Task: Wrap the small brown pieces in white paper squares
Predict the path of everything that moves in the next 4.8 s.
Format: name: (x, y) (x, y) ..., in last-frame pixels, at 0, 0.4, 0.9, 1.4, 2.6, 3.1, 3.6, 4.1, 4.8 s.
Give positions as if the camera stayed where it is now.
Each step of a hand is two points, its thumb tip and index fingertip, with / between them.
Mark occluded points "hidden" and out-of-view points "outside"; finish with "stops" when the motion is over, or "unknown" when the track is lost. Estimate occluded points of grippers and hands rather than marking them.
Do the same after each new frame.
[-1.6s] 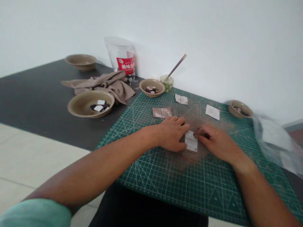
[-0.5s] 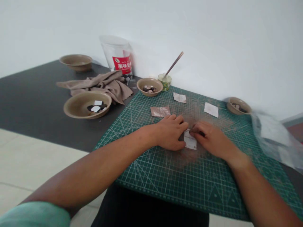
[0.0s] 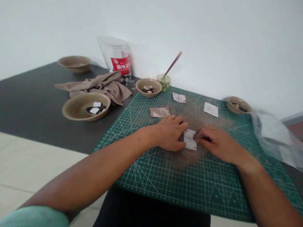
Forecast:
small brown piece: (195, 137) (197, 138) (189, 143) (188, 133) (193, 137) stops
left hand: (185, 145)/(184, 133) (185, 144)/(184, 133) (185, 145)/(183, 134) (185, 144)/(184, 133) (192, 120)/(189, 121) (187, 110)/(185, 116) (199, 121)/(192, 125) (198, 122)/(198, 120) (195, 122)/(196, 119)
right hand: (196, 140)/(194, 142) (197, 140)/(195, 142) (193, 142)/(192, 145) (192, 138)/(191, 140) (214, 106)/(208, 117) (219, 109)/(206, 120) (236, 108)/(209, 118) (232, 107)/(205, 118) (202, 125)/(200, 126)

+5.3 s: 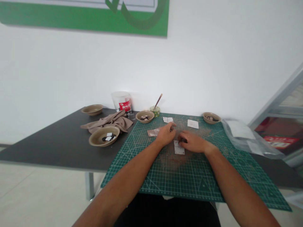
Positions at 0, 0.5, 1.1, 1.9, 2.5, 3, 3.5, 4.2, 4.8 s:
small brown piece: (180, 143) (182, 126) (180, 128) stops
left hand: (174, 131)/(176, 127) (177, 132)/(179, 128) (177, 130)/(179, 125) (180, 129)/(179, 134) (181, 128)/(178, 134) (177, 125)/(177, 132) (179, 126)/(177, 133) (179, 128)/(179, 134) (178, 126)/(178, 132)
right hand: (181, 145)/(180, 144) (184, 127)/(180, 126) (183, 128)/(183, 125) (181, 130)/(180, 127) (180, 130)/(178, 126) (181, 130)/(178, 126) (180, 130)/(178, 127) (182, 128)/(178, 128) (180, 131)/(178, 125)

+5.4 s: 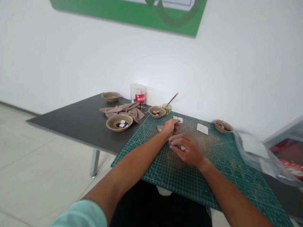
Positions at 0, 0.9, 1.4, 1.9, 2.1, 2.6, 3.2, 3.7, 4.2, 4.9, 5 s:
small brown piece: (170, 144) (183, 133) (189, 128) (191, 126) (191, 126) (191, 127) (189, 127) (190, 126) (187, 125) stops
left hand: (179, 120)/(180, 122) (177, 120)/(179, 121) (184, 122)/(185, 126) (189, 127)/(186, 133) (188, 127)/(185, 133) (190, 129)/(191, 127) (190, 132)/(192, 127) (187, 128)/(187, 128) (187, 125)/(188, 123) (188, 128)/(189, 122) (188, 128)/(188, 122)
right hand: (173, 147)/(171, 146) (164, 160)/(164, 162) (192, 128)/(192, 128) (195, 128)/(195, 125) (194, 128)/(195, 125) (194, 128)/(195, 125) (191, 130)/(193, 126) (193, 127)/(192, 125) (199, 124)/(191, 126) (202, 124)/(192, 125) (201, 124)/(192, 126)

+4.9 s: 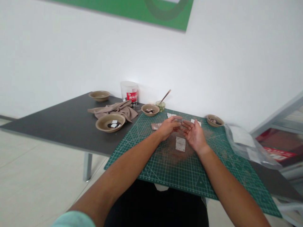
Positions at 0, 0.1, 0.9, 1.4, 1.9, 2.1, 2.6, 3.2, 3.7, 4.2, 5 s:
right hand: (194, 120)/(186, 122) (194, 120)/(186, 122) (191, 120)/(183, 123) (190, 120)/(184, 123) (183, 124)/(182, 123) (182, 125)/(182, 124) (185, 123)/(182, 124) (185, 123)/(181, 123) (182, 125)/(182, 119) stops

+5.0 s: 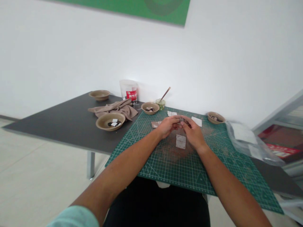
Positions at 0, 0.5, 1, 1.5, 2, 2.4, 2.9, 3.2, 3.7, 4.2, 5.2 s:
small brown piece: (182, 120) (182, 120) (183, 124) (179, 136) (178, 134) (177, 137) (177, 138) (180, 138) (178, 137) (179, 135) (178, 134)
left hand: (181, 122)/(184, 118) (182, 121)/(185, 118) (183, 131)/(183, 131) (177, 142)/(181, 138) (177, 143)/(177, 135) stops
right hand: (182, 123)/(180, 117) (183, 123)/(181, 117) (184, 127)/(184, 121) (181, 140)/(178, 140) (179, 139)/(176, 138) (179, 140)/(177, 141) (179, 139)/(177, 140) (181, 139)/(179, 141) (180, 139)/(179, 141) (181, 138)/(180, 140) (181, 137)/(180, 139)

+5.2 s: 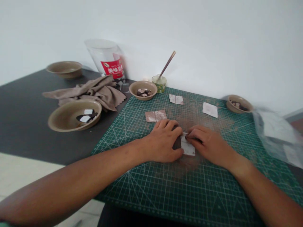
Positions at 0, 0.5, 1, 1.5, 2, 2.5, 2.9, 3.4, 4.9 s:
small brown piece: (187, 137) (190, 144) (185, 141) (190, 140) (185, 144) (191, 138) (191, 145) (186, 141) (188, 135)

